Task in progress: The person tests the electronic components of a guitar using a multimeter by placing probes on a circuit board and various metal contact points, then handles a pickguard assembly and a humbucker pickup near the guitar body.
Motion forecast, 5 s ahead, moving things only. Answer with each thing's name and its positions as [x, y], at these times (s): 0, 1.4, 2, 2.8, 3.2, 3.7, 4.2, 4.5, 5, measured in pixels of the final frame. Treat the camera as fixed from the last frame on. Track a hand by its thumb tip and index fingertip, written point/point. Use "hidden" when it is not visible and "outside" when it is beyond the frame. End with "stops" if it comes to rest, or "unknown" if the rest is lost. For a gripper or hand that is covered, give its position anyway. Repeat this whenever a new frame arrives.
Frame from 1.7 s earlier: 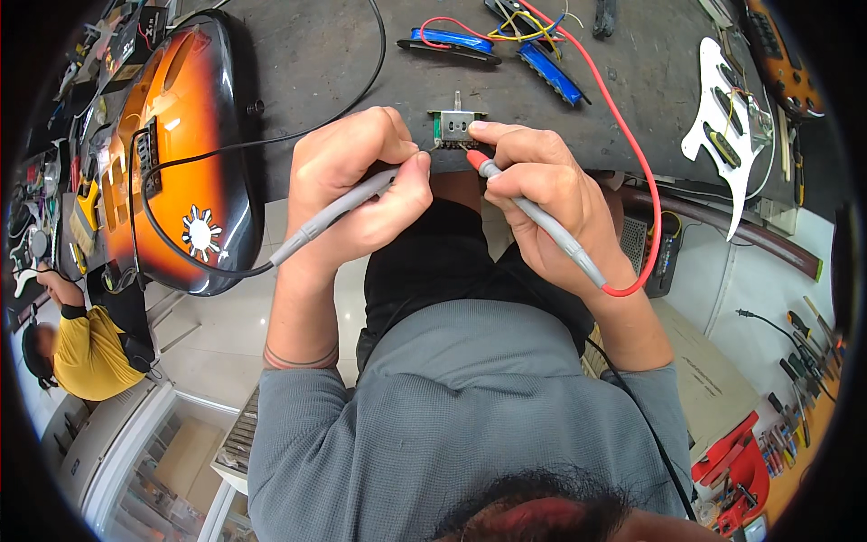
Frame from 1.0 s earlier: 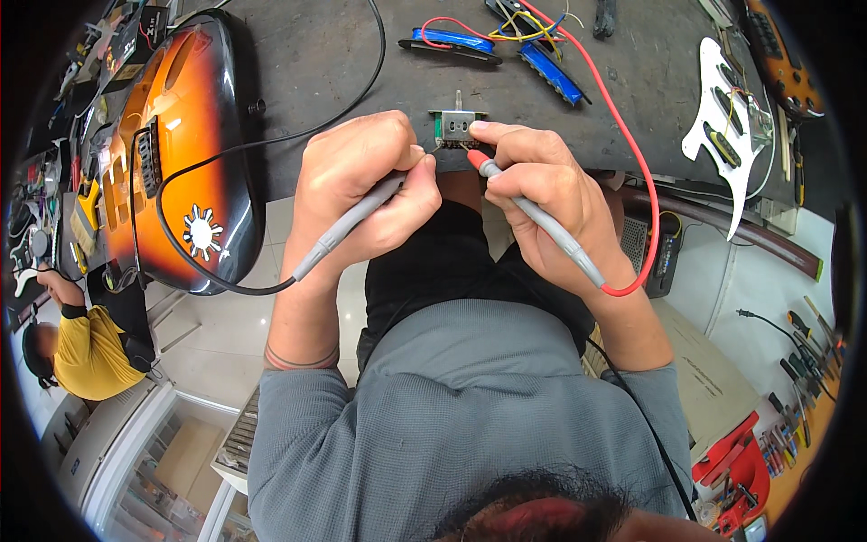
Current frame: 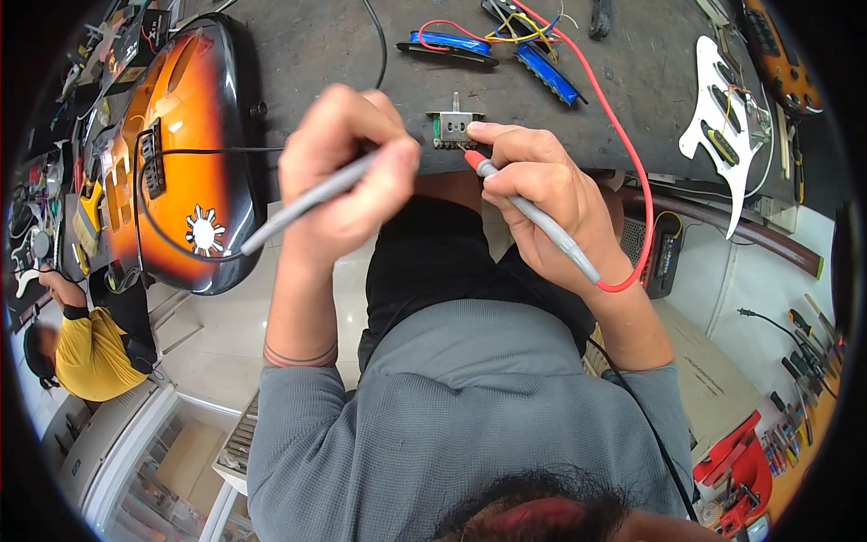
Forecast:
gray multimeter probe with black lead: [320, 195] [347, 195] [347, 210] [336, 202] [338, 208] [324, 197] [345, 213] [374, 179] [362, 163]
left hand: [417, 141]/[391, 145] [426, 159]/[412, 148] [424, 164]/[401, 162] [415, 160]/[385, 162] [417, 163]/[389, 164] [407, 156]/[375, 162] [412, 159]/[391, 162] [428, 125]/[439, 111] [414, 128]/[421, 100]

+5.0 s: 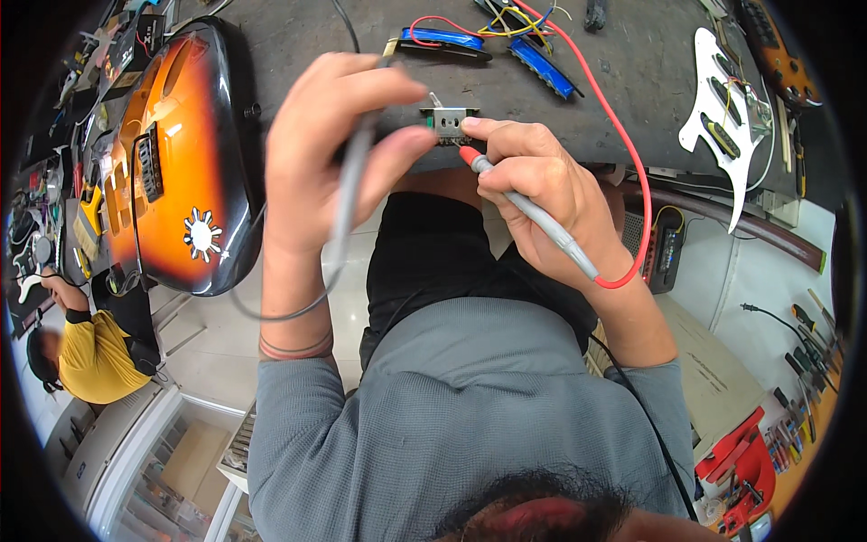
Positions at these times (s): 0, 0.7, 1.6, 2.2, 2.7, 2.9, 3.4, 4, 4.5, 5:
gray multimeter probe with black lead: [355, 163] [338, 198] [319, 191] [334, 197] [320, 190] [333, 199] [323, 178] [598, 6] hidden outside
gray multimeter probe with red tip: [528, 209] [529, 209] [528, 211] [528, 210] [527, 211] [528, 212] [535, 206] [692, 2] outside outside
metal selector switch with green circuit board: [448, 123] [449, 124] [448, 124] [449, 124] [449, 125] [450, 125] [449, 120] [450, 116] [451, 114] [420, 94]
left hand: [406, 125]/[413, 97] [412, 153]/[372, 166] [392, 147]/[353, 164] [405, 152]/[364, 164] [398, 146]/[356, 162] [400, 151]/[360, 166] [391, 138]/[356, 147] [559, 58]/[555, 29] [435, 126]/[437, 82] [405, 118]/[408, 87]
right hand: [479, 187]/[493, 169] [476, 187]/[492, 171] [476, 186]/[491, 175] [478, 183]/[489, 177] [479, 184]/[490, 180] [477, 185]/[490, 178] [482, 177]/[496, 161] outside unknown

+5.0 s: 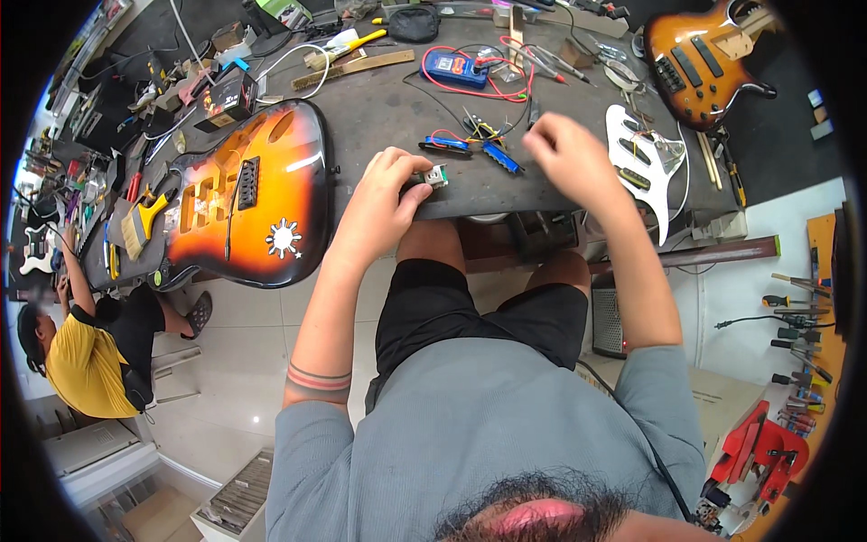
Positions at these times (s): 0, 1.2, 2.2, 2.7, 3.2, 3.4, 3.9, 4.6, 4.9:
metal selector switch with green circuit board: [433, 178] [439, 154] [429, 137] [423, 128] [428, 126] [428, 126] [429, 130] [429, 135] [423, 135]
blue single-coil pickup with red wire: [446, 145] [437, 138] [451, 132] [434, 115] [433, 111] [433, 111] [436, 110] [446, 128] [442, 129]
blue single-coil pickup: [501, 157] [468, 145] [468, 134] [454, 120] [458, 119] [458, 119] [467, 109] [465, 120] [460, 119]
gray pickup with metal pole pieces: [485, 130] [471, 118] [474, 113] [471, 106] stops
left hand: [425, 191]/[428, 172] [440, 164]/[424, 130] [469, 153]/[449, 119] [441, 142]/[427, 103] [554, 327]/[505, 357] [512, 285]/[500, 278] [433, 115]/[417, 95] [416, 122]/[423, 101] [409, 117]/[419, 102]
right hand: [524, 136]/[536, 134] [518, 92]/[527, 87] outside/[540, 3] [496, 125]/[504, 125] [491, 116]/[494, 110] [460, 137]/[476, 129] [478, 127]/[490, 133] [485, 131]/[495, 136] [474, 132]/[487, 139]

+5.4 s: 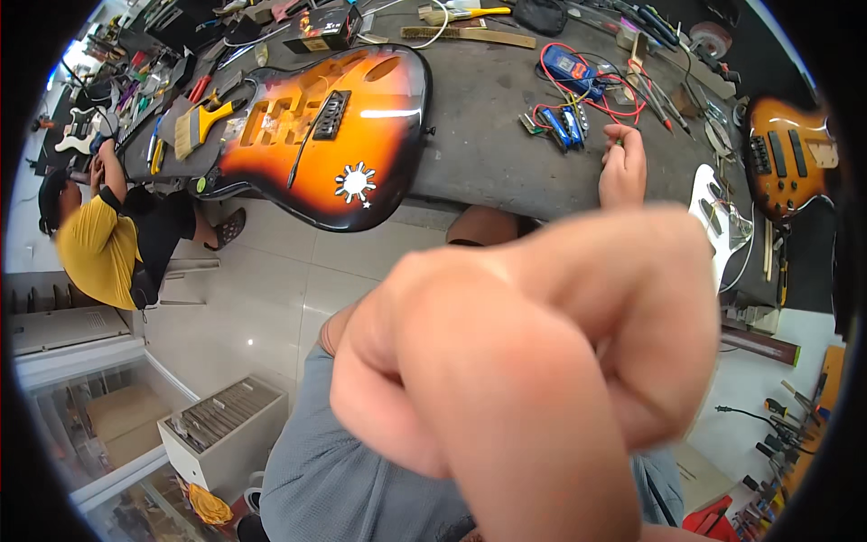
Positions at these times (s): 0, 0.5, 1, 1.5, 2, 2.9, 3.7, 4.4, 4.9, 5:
small green knob: hidden [606, 132] [602, 72] [585, 56] [567, 41] stops
left hand: [519, 476]/[546, 510] [512, 512]/[494, 502] [537, 186]/[546, 170] [546, 155]/[545, 148] [548, 148]/[544, 134] [519, 221]/[540, 172] [525, 240]/[550, 221] [520, 172]/[530, 165] [516, 168]/[523, 168] [516, 168]/[522, 168]
right hand: [612, 143]/[603, 132] [603, 132]/[603, 124] [599, 74]/[603, 66] [583, 40]/[583, 38] [581, 123]/[574, 105] [554, 221]/[563, 175] [588, 235]/[585, 197] [583, 240]/[590, 208] [574, 240]/[578, 205] [573, 240]/[577, 205]

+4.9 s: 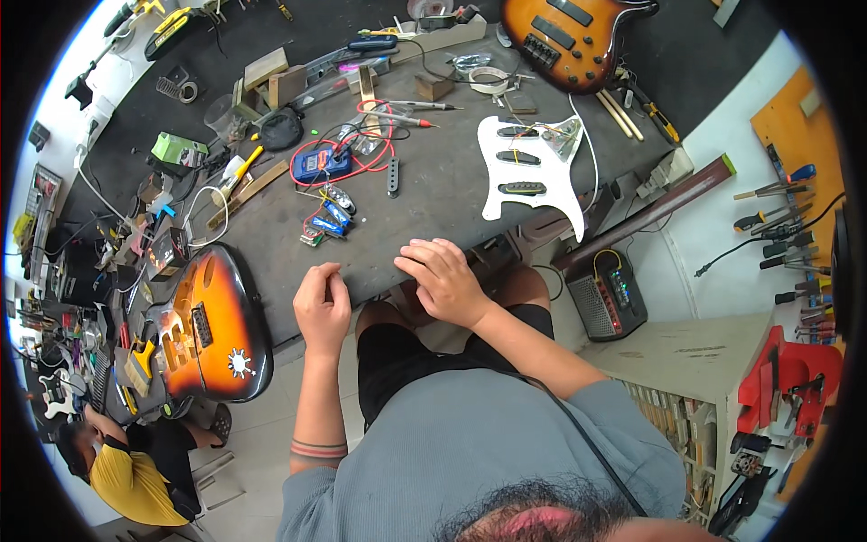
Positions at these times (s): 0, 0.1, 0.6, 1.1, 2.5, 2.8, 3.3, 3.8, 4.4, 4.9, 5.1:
white pickguard assembly: [531, 165] [531, 165] [531, 165] [531, 165] [531, 165] [527, 164] [516, 159] [480, 129] [432, 127] [503, 186] [502, 182]
black single-coil pickup with yellow wire: [522, 188] [522, 188] [522, 188] [522, 188] [522, 188] [522, 188] [493, 167] hidden hidden [446, 161] [447, 155]
left hand: [332, 274]/[336, 270] [332, 273]/[335, 271] [336, 275]/[337, 270] [346, 275]/[346, 269] [333, 350]/[332, 343] [349, 342]/[351, 336] [400, 268]/[408, 252] [431, 195]/[467, 189] [423, 145]/[417, 148] [494, 234]/[509, 224] [442, 190]/[451, 170]
right hand: [424, 283]/[398, 260] [423, 283]/[397, 260] [426, 281]/[399, 258] [433, 278]/[407, 257] [452, 276]/[436, 261] [585, 206]/[583, 208] [532, 188]/[522, 194] [448, 207]/[463, 199] [464, 196]/[466, 166] [545, 197]/[527, 178] [540, 199]/[534, 176]

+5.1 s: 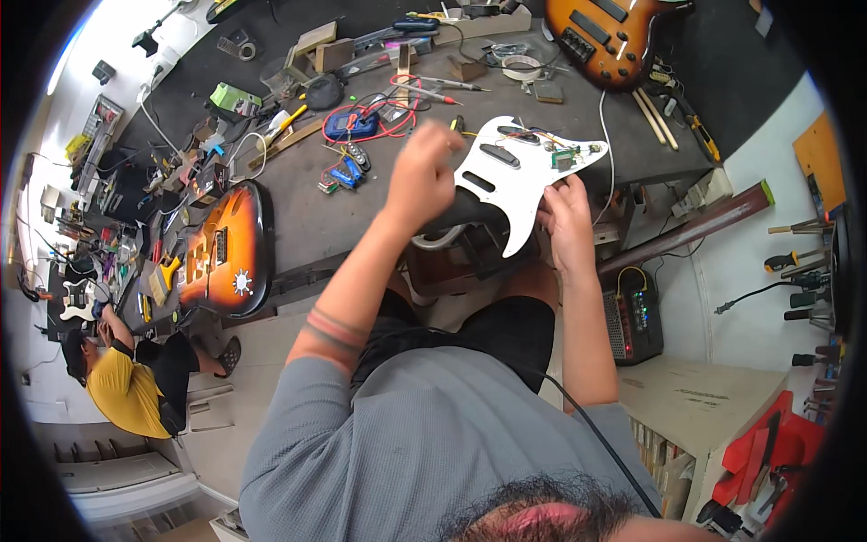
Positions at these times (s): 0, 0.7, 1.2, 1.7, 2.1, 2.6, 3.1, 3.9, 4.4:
white pickguard assembly: [518, 165] [519, 165] [525, 170] [523, 169] [468, 157] stops
black single-coil pickup with yellow wire: [457, 127] [467, 154] [433, 158] [387, 164] [336, 174] hidden hidden hidden hidden
left hand: [451, 161]/[461, 142] [474, 153]/[467, 145] [477, 162]/[473, 157] [471, 170]/[470, 155] [328, 250]/[331, 242] [174, 356]/[180, 349] [202, 214]/[200, 207] [191, 168]/[199, 162] [195, 170]/[204, 160]
right hand: [549, 185]/[550, 164] [530, 191]/[546, 178] [537, 196]/[543, 191] [545, 219]/[539, 239] [362, 204]/[338, 189] [245, 193]/[260, 175] [261, 187]/[275, 181] [224, 147]/[229, 141] [226, 189]/[222, 188]

